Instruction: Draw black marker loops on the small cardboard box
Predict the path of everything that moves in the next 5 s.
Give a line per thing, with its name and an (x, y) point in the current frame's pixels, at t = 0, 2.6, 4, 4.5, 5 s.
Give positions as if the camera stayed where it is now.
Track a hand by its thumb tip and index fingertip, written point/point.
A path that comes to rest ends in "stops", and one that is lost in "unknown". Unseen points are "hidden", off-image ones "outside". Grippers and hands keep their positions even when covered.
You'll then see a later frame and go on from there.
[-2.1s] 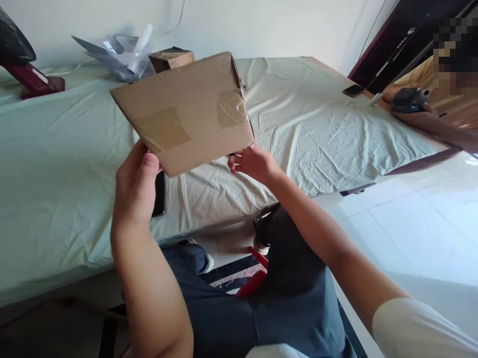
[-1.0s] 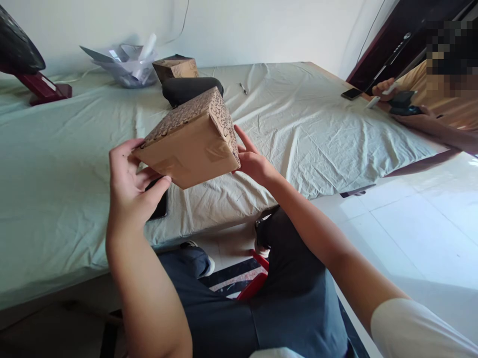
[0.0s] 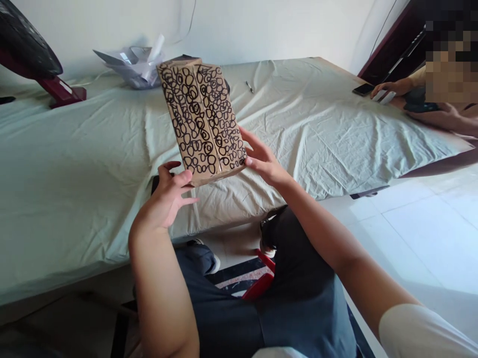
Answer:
cardboard box with black marker loops: (203, 123) (214, 145) (195, 153) (220, 139) (208, 147)
left hand: (193, 168)/(184, 166) (208, 198)/(188, 154) (169, 169)/(188, 160) (218, 199)/(176, 137) (201, 179)/(189, 145)
right hand: (247, 162)/(232, 123) (243, 178)/(226, 148) (237, 159)/(223, 139) (243, 174)/(233, 144) (234, 182)/(228, 143)

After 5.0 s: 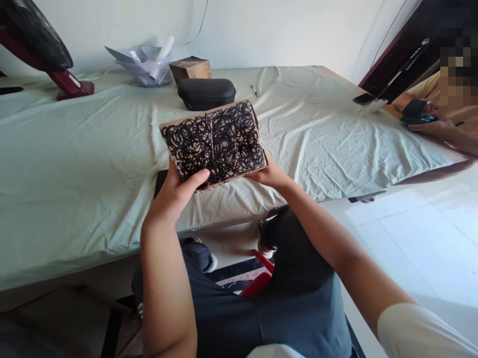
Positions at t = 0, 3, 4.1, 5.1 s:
cardboard box with black marker loops: (214, 144) (204, 162) stops
black marker pen: hidden hidden (252, 164) (251, 145)
left hand: (208, 173)/(197, 141) (238, 176)/(188, 134) (236, 176)/(191, 136) (237, 174)/(193, 138)
right hand: (237, 179)/(232, 141) (231, 148)/(228, 138) (246, 154)/(244, 152) (244, 151)/(254, 129)

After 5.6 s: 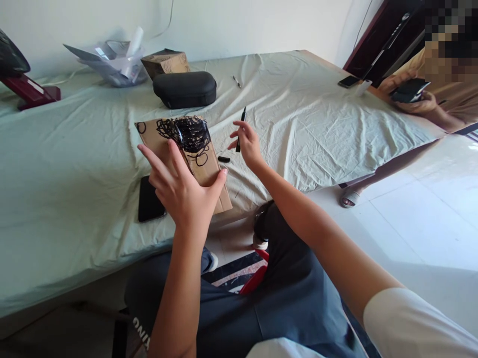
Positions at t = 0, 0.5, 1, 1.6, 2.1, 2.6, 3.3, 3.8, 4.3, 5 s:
cardboard box with black marker loops: (187, 163) (193, 160) (213, 163) (215, 163) (216, 162) (220, 163) (221, 162) (182, 161) (179, 161) (185, 166)
black marker pen: (240, 130) (253, 137) (242, 165) (243, 166) (239, 166) (247, 158) (281, 139) (254, 134) (244, 148) (235, 161)
left hand: (224, 172)/(172, 139) (237, 172)/(182, 148) (243, 173)/(214, 154) (245, 178)/(218, 157) (246, 179)/(215, 156) (255, 180)/(221, 155) (244, 184)/(219, 151) (208, 173)/(165, 140) (204, 171)/(161, 139) (214, 178)/(173, 143)
right hand: (236, 127)/(233, 120) (244, 125)/(240, 121) (219, 154)/(216, 158) (212, 152)/(210, 155) (213, 154)/(207, 155) (223, 147)/(213, 146) (267, 117)/(260, 121) (251, 128)/(247, 122) unknown

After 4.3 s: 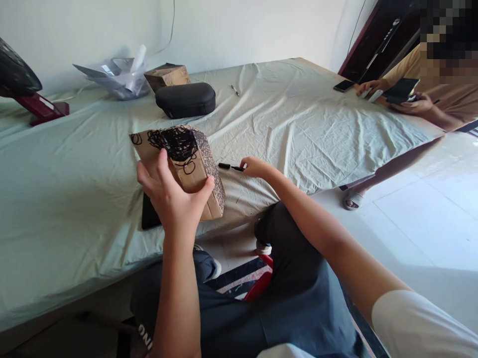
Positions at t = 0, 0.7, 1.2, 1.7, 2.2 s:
cardboard box with black marker loops: (181, 169) (187, 173) stops
black marker pen: (243, 154) (235, 167) (229, 159) (239, 152) hidden
black marker cap: (224, 166) (224, 166) (219, 156) (236, 165) hidden
left hand: (204, 178)/(163, 149) (214, 185)/(174, 152) stops

